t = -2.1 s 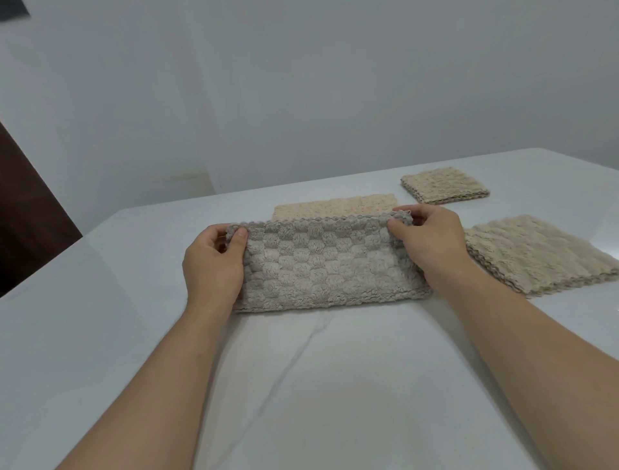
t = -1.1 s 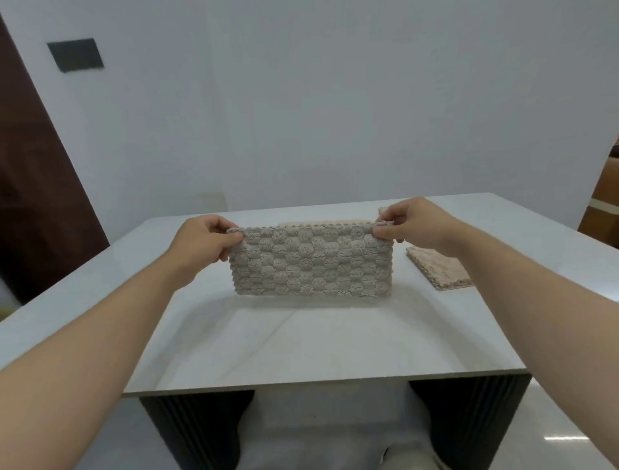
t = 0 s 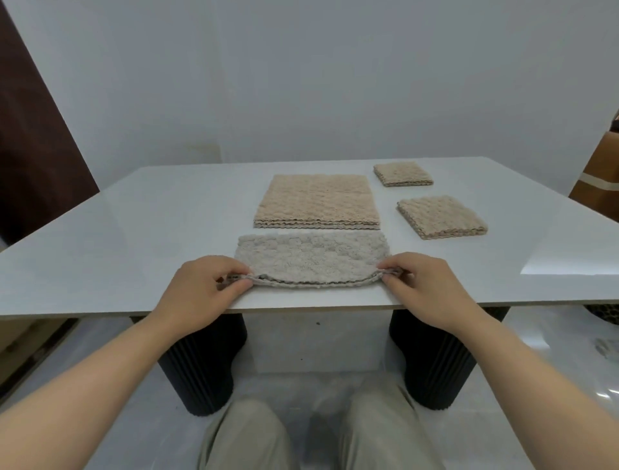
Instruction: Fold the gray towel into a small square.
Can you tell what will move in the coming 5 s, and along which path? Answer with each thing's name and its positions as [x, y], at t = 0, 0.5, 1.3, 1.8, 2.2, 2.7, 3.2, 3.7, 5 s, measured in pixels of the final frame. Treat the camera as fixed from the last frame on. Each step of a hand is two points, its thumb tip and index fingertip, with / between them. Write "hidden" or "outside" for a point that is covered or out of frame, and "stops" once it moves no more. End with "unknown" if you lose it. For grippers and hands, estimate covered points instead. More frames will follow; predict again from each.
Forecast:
gray textured towel: [312, 258] [314, 263] [312, 264] [313, 265] [327, 265] [328, 259] [346, 259] [365, 262] [317, 243]
left hand: [251, 280]/[252, 273] [252, 286]/[244, 295] [299, 249]/[294, 232] [269, 249]/[255, 232] [327, 248]/[306, 219] [352, 267]/[318, 231] [380, 283]/[341, 235] [402, 301]/[361, 237] [305, 209]/[312, 219]
right hand: [386, 275]/[378, 267] [390, 280]/[388, 289] [325, 248]/[332, 231] [359, 244]/[371, 230] [379, 228]/[391, 237] [368, 234]/[375, 242] [363, 203]/[384, 189] [372, 206]/[389, 190] [321, 279]/[311, 256]

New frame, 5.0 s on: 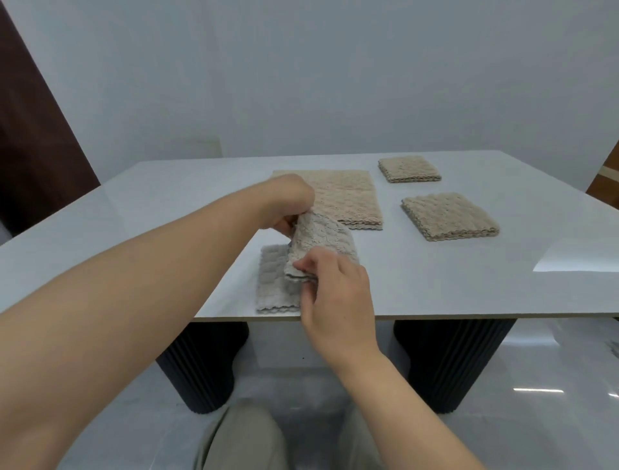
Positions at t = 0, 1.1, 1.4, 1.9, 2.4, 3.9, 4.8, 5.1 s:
gray textured towel: [311, 247] [282, 275] [304, 265] [296, 211] [300, 219] [294, 199] [300, 199] [299, 197]
left hand: [299, 209]/[308, 220] [284, 245]/[267, 254] [290, 220]/[281, 222] [289, 162]/[277, 159] [289, 174]/[270, 173] [273, 195]/[273, 191] [281, 187]/[271, 178] [275, 185]/[268, 173]
right hand: [314, 287]/[303, 262] [290, 252]/[290, 242] [311, 229]/[320, 226] [312, 171]/[311, 194] [321, 171]/[312, 194] [310, 184]/[317, 165] [336, 200]/[336, 179] [330, 205]/[327, 180]

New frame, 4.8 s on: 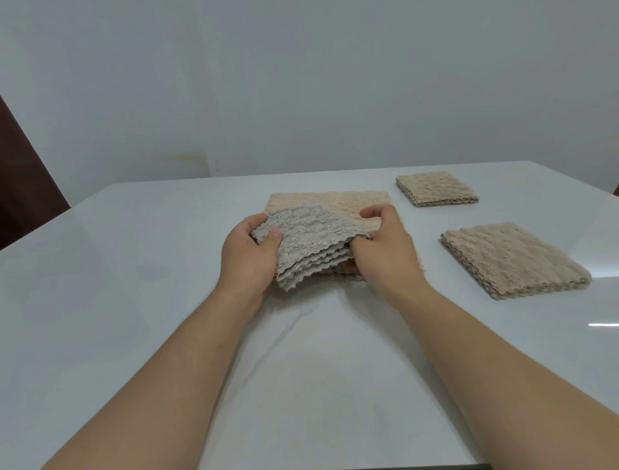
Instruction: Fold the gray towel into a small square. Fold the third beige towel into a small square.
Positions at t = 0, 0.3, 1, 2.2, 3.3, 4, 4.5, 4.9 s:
gray textured towel: [311, 242] [309, 238] [328, 244] [352, 247] [581, 224] [579, 220] [568, 217] [568, 217]
left hand: [285, 227]/[270, 213] [275, 224]/[265, 206] [302, 229]/[297, 196] [326, 233]/[314, 207] [544, 211]/[534, 208] [588, 235]/[536, 200] [532, 190]/[513, 177] [384, 216]/[395, 212]
right hand: [362, 242]/[359, 213] [352, 249]/[347, 214] [359, 204]/[360, 233] [382, 215]/[374, 196] [583, 197]/[565, 197] [604, 208]/[565, 197] [579, 176]/[552, 170] [447, 208]/[428, 211]

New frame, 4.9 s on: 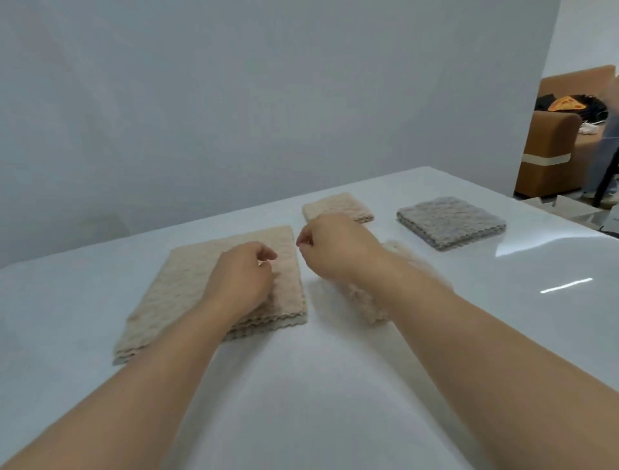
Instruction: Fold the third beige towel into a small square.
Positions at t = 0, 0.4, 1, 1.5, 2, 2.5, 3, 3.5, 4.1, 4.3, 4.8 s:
beige checker-textured towel: [208, 276] [208, 276] [230, 275] [228, 265] [226, 264] [225, 286] [229, 318] [232, 318] [229, 317] [228, 308] [227, 304]
left hand: [260, 262]/[274, 254] [158, 303]/[166, 296] [175, 330]/[179, 322] [148, 303]/[155, 301] [109, 288]/[115, 283] [119, 287]/[123, 295] [131, 315]/[125, 324] [139, 322]/[128, 310] [125, 324]/[121, 311] [115, 317]/[108, 300] [114, 295]/[103, 291]
right hand: [311, 245]/[299, 250] [225, 284]/[218, 288] [209, 320]/[210, 315] [211, 282]/[214, 285] [260, 282]/[247, 257] [225, 283]/[224, 281] [240, 287]/[235, 269] [250, 290]/[249, 260] [239, 274]/[241, 261] [246, 269]/[253, 258] [245, 264]/[260, 242]

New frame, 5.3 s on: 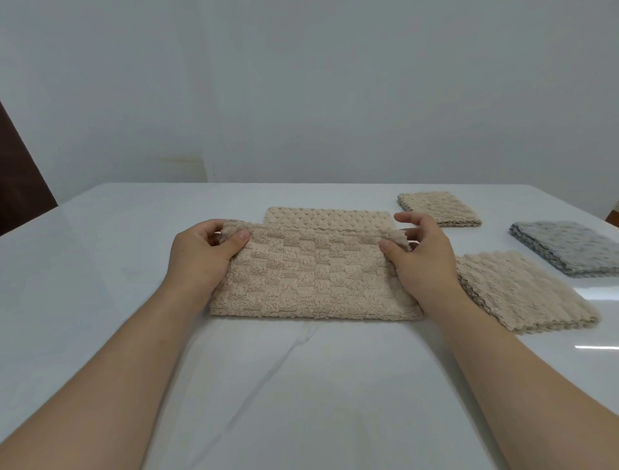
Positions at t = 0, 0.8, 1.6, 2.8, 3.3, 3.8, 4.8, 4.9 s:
beige checker-textured towel: [314, 272] [314, 271] [328, 294] [337, 401] [328, 368] [332, 369] [364, 374] [361, 375]
left hand: [252, 231]/[243, 225] [247, 231]/[246, 232] [220, 260]/[211, 251] [224, 463]/[207, 469] [323, 344]/[321, 312] [290, 348]/[276, 306] [376, 384]/[333, 306] [387, 390]/[336, 311]
right hand: [382, 236]/[397, 213] [386, 230]/[394, 214] [428, 255]/[439, 254] [461, 443]/[465, 440] [331, 355]/[324, 318] [378, 350]/[387, 311] [442, 327]/[464, 349] [430, 329]/[455, 355]

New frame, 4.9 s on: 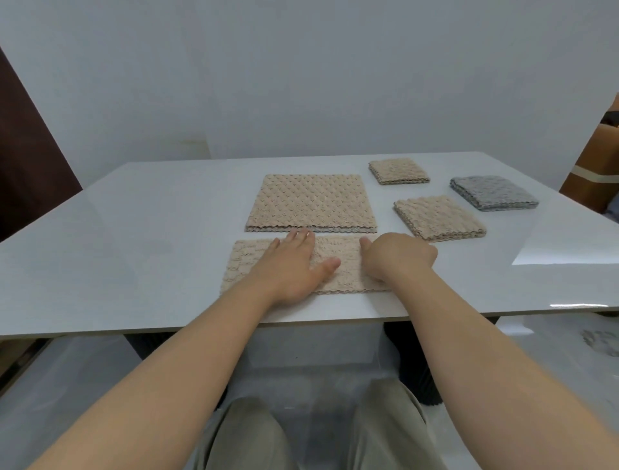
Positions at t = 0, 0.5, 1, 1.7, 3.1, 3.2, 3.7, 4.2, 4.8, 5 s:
beige checker-textured towel: [327, 264] [323, 260] [339, 269] [318, 272] [293, 265] [293, 265] [292, 273] [277, 247] [271, 217] [272, 217]
left hand: [337, 260]/[312, 229] [351, 282]/[313, 235] [386, 297]/[345, 241] [304, 211]/[299, 215] [278, 237]/[281, 236] [278, 237]/[281, 235] [277, 243]/[263, 257] [267, 203]/[269, 201] [260, 180]/[247, 179] [260, 179]/[250, 181]
right hand: [368, 234]/[387, 254] [358, 218]/[371, 233] [327, 206]/[345, 222] [339, 237]/[348, 201] [278, 305]/[264, 293] [280, 311]/[266, 296] [320, 229]/[328, 225] [299, 211]/[304, 221] [276, 186]/[290, 214] [280, 180]/[286, 211]

